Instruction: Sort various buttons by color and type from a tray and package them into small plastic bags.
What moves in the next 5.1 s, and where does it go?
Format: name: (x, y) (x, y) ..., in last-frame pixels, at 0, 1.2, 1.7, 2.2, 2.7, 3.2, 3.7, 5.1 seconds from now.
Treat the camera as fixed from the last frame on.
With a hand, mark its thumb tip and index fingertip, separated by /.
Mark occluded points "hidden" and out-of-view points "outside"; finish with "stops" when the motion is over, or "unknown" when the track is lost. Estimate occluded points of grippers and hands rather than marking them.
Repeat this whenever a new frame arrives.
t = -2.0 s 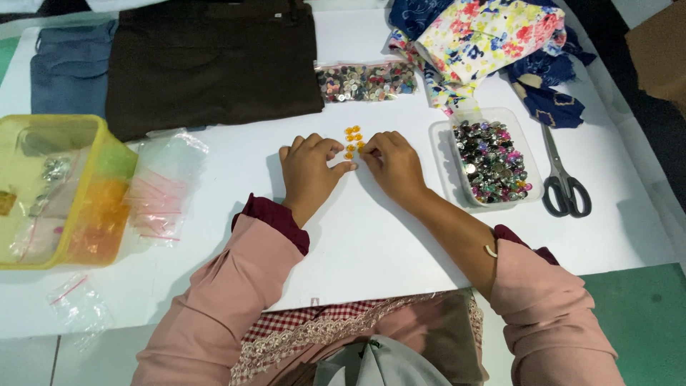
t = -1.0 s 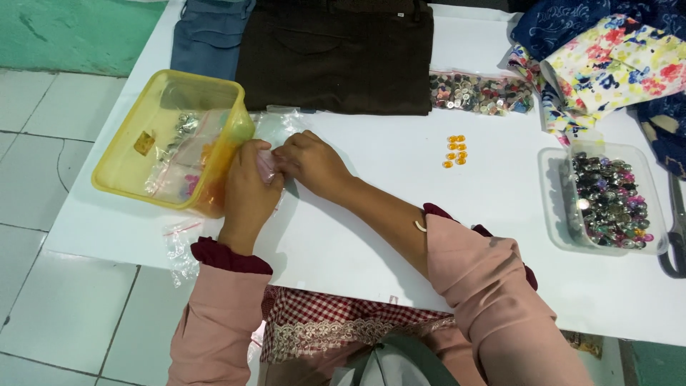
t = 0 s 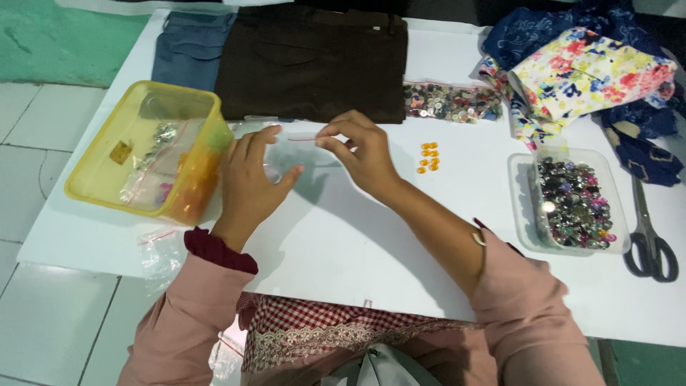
small clear zip bag: (300, 157) (412, 147) (410, 143) (402, 132) (401, 132) (405, 135) stops
orange button: (426, 146) (426, 146) (426, 146) (426, 146) (430, 142) (433, 116) hidden hidden
left hand: (300, 170)/(278, 131) (411, 145)/(410, 145) (426, 150)/(425, 114) (424, 136)/(413, 107) (424, 136)/(412, 108) (426, 141)/(415, 111) stops
right hand: (317, 140)/(319, 138) (416, 139)/(410, 132) (419, 139)/(418, 130) (437, 143)/(428, 139) (432, 146)/(424, 138) (426, 121)/(420, 110) (442, 127)/(438, 120) (430, 126)/(429, 109)

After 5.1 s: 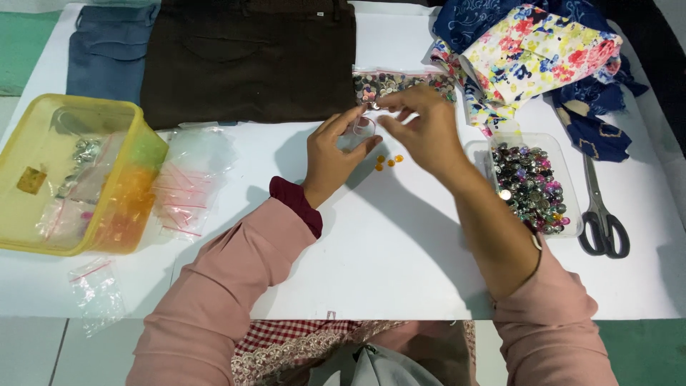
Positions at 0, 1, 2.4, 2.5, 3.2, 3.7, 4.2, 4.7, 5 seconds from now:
small clear zip bag: (360, 132) (361, 134) (351, 127) (352, 127) (364, 128) (367, 130) (295, 122) (87, 154) (104, 176)
orange button: (399, 159) (384, 110) hidden hidden hidden hidden hidden hidden hidden
orange button: (379, 167) (379, 167) (378, 164) (379, 164) (376, 113) hidden hidden hidden hidden
left hand: (380, 139)/(366, 105) (383, 142)/(368, 107) (372, 131)/(357, 100) (372, 132)/(358, 101) (382, 141)/(368, 107) (385, 130)/(376, 90) (276, 92)/(283, 88) (49, 150)/(30, 132) (66, 186)/(51, 163)
right hand: (380, 119)/(377, 101) (382, 119)/(388, 105) (384, 168)/(375, 158) (384, 168)/(375, 158) (374, 122)/(377, 106) (383, 115)/(384, 104) (301, 139)/(303, 100) (127, 158)/(107, 122) (132, 167)/(127, 173)

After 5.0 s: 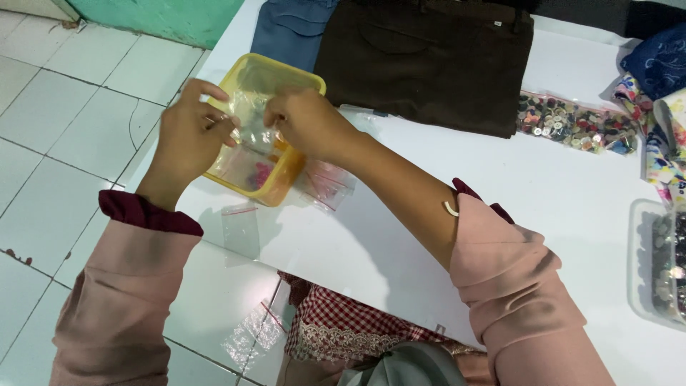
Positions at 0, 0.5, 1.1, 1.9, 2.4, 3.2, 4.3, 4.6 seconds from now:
small clear zip bag: (255, 122) (260, 139) hidden hidden hidden hidden hidden hidden
left hand: (228, 123)/(224, 101) (265, 149)/(259, 141) (392, 107)/(394, 91) (665, 264)/(674, 247) (666, 272)/(673, 254) (675, 253)/outside (656, 239)/(652, 237) (648, 242)/(644, 247)
right hand: (276, 121)/(271, 125) (272, 141)/(285, 145) (379, 208)/(379, 194) outside outside outside (684, 263)/(682, 249) outside

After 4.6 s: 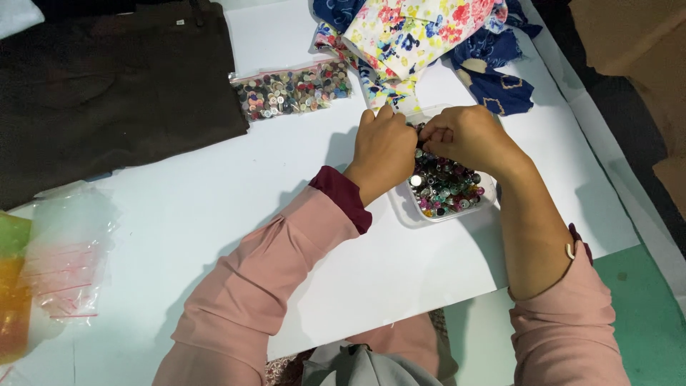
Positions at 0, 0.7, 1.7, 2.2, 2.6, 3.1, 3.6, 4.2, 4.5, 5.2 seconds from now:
left hand: (402, 147)/(402, 152) (413, 144)/(423, 130) (280, 149)/(281, 133) (279, 151)/(263, 123) (276, 149)/(264, 122) (349, 154)/(356, 140) (397, 137)/(397, 145) (394, 137)/(394, 143) (398, 136)/(399, 136) (403, 137)/(404, 132)
right hand: (432, 149)/(426, 137) (436, 142)/(428, 131) (298, 136)/(294, 128) (292, 143)/(284, 130) (291, 141)/(279, 121) (414, 108)/(409, 90) (459, 135)/(447, 129) (452, 134)/(443, 125) (450, 132)/(444, 125) (444, 129)/(445, 120)

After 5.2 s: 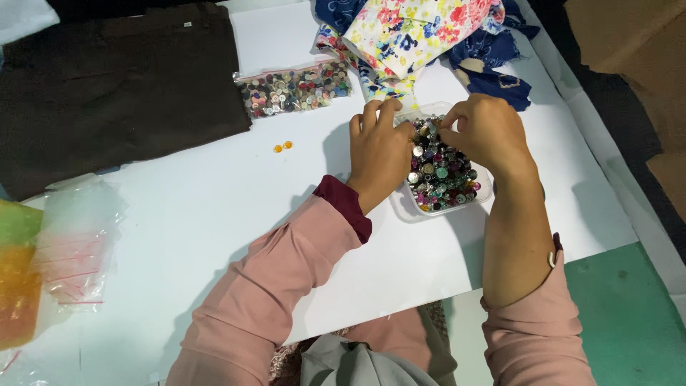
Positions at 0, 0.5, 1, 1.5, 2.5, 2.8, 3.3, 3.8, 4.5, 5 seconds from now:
orange button: hidden hidden hidden (282, 155) (269, 161) stops
orange button: hidden (422, 99) (351, 127) (291, 151) (277, 161) stops
left hand: (406, 144)/(407, 139) (332, 148)/(332, 140) (283, 160)/(283, 153) (284, 160)/(279, 153) (394, 174)/(398, 168) (416, 186)/(416, 161) (412, 155)/(416, 143) (406, 190)/(403, 192) (411, 197)/(405, 193) (412, 208)/(418, 203)
right hand: (447, 136)/(448, 127) (428, 104)/(430, 97) (304, 152)/(304, 149) (301, 153)/(301, 148) (440, 167)/(436, 146) (434, 185)/(423, 146) (438, 147)/(430, 131) (441, 188)/(439, 178) (438, 190)/(435, 181) (436, 186)/(431, 177)

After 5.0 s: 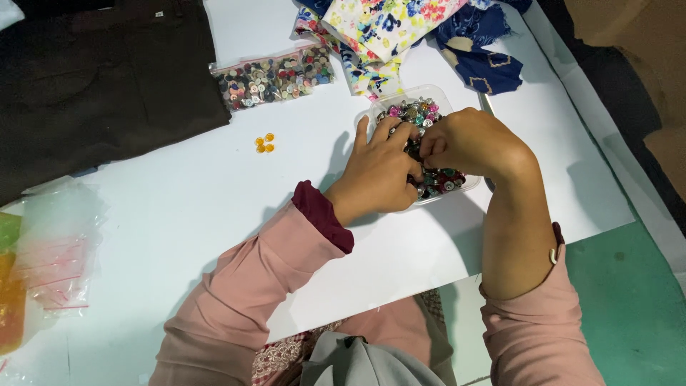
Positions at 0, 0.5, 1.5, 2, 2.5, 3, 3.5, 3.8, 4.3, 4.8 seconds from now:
orange button: hidden hidden hidden (317, 138) (274, 148) stops
left hand: (408, 188)/(414, 183) (421, 186)/(411, 190) (429, 167)/(415, 170) (272, 161)/(256, 157) (261, 152)/(252, 149) (255, 156)/(249, 144) (259, 143)/(255, 135) (369, 169)/(376, 167) (409, 178)/(405, 176) (428, 165)/(429, 150)
right hand: (433, 165)/(427, 156) (434, 163)/(426, 155) (431, 156)/(426, 146) (321, 147)/(317, 131) (278, 152)/(279, 143) (280, 146)/(276, 143) (372, 105)/(368, 100) (461, 141)/(453, 150) (463, 163)/(450, 161) (451, 165)/(446, 152)

